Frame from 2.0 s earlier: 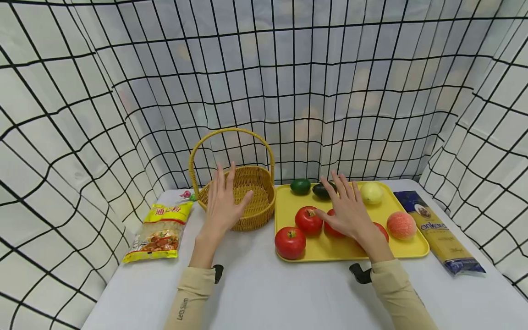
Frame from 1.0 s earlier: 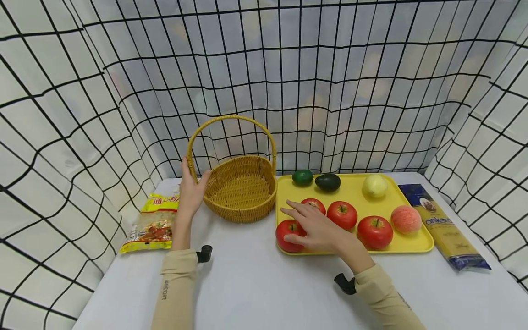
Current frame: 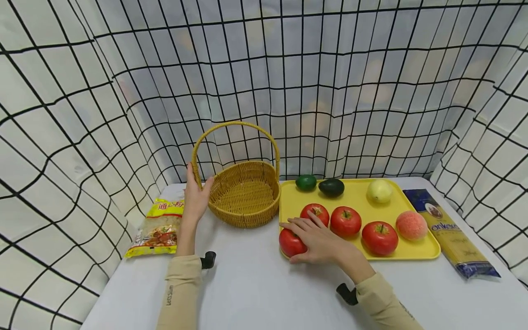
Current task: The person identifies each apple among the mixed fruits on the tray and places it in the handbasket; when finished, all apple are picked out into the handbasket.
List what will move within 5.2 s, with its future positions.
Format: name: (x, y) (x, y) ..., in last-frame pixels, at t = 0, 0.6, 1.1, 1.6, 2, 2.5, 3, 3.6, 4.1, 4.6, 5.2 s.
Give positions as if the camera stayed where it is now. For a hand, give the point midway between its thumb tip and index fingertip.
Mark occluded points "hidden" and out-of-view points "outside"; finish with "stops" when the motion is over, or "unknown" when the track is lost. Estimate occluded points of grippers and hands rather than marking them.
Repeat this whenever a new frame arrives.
red apple: (293, 242) (294, 241) (294, 240) (271, 209) (242, 185) (235, 187) (229, 190) stops
right hand: (275, 240) (275, 242) (278, 240) (253, 209) (227, 184) (219, 184) (213, 187) (213, 191) (227, 183) (281, 201) (284, 207)

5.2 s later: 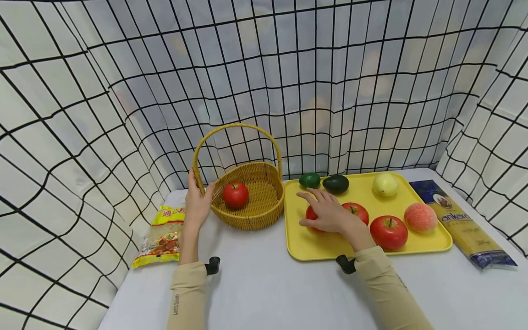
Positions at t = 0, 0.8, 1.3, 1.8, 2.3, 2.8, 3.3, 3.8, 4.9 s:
red apple: (317, 217) (317, 215) (318, 218) (318, 224) (316, 228) (300, 207) (254, 186) (256, 179) (259, 185)
right hand: (288, 206) (292, 217) (296, 224) (297, 229) (293, 231) (278, 210) (237, 190) (238, 179) (241, 186)

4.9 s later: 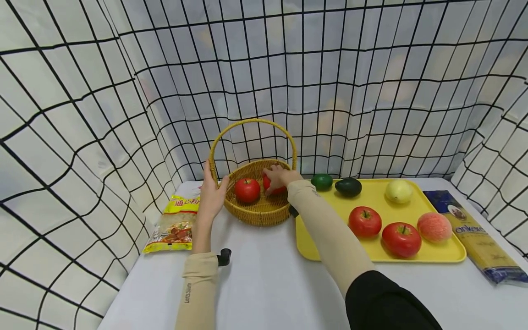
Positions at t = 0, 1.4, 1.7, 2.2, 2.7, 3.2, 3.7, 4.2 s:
right hand: (254, 183) (336, 194) (365, 209) (368, 221) (371, 227) (375, 234) stops

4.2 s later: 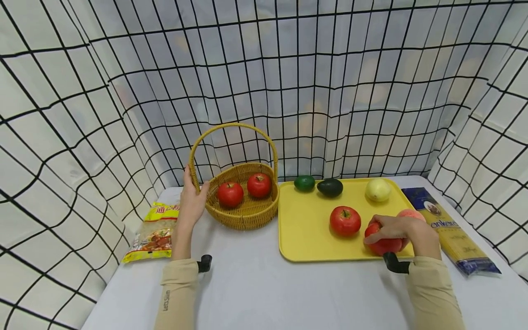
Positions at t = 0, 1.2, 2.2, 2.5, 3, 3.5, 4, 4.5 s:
red apple: (383, 238) (311, 206) (235, 170) (230, 179) (230, 183) stops
right hand: (356, 232) (293, 205) (222, 166) (217, 174) (216, 176) (218, 176) (251, 193) (290, 213)

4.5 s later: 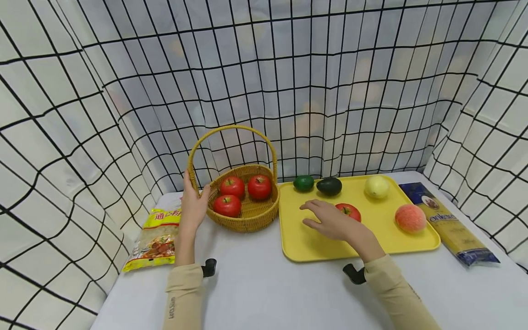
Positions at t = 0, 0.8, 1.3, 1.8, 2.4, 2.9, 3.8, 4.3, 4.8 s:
red apple: (347, 215) (344, 219) (344, 218) (351, 224) (359, 231) (327, 221) (246, 178) (248, 165) (253, 175)
right hand: (291, 214) (319, 212) (322, 219) (330, 227) (336, 231) (308, 224) (228, 180) (231, 165) (236, 173)

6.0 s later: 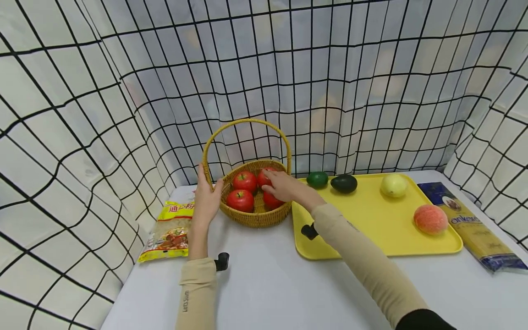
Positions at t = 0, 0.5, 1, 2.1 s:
right hand: (252, 179) (296, 194) (318, 195) (334, 186)

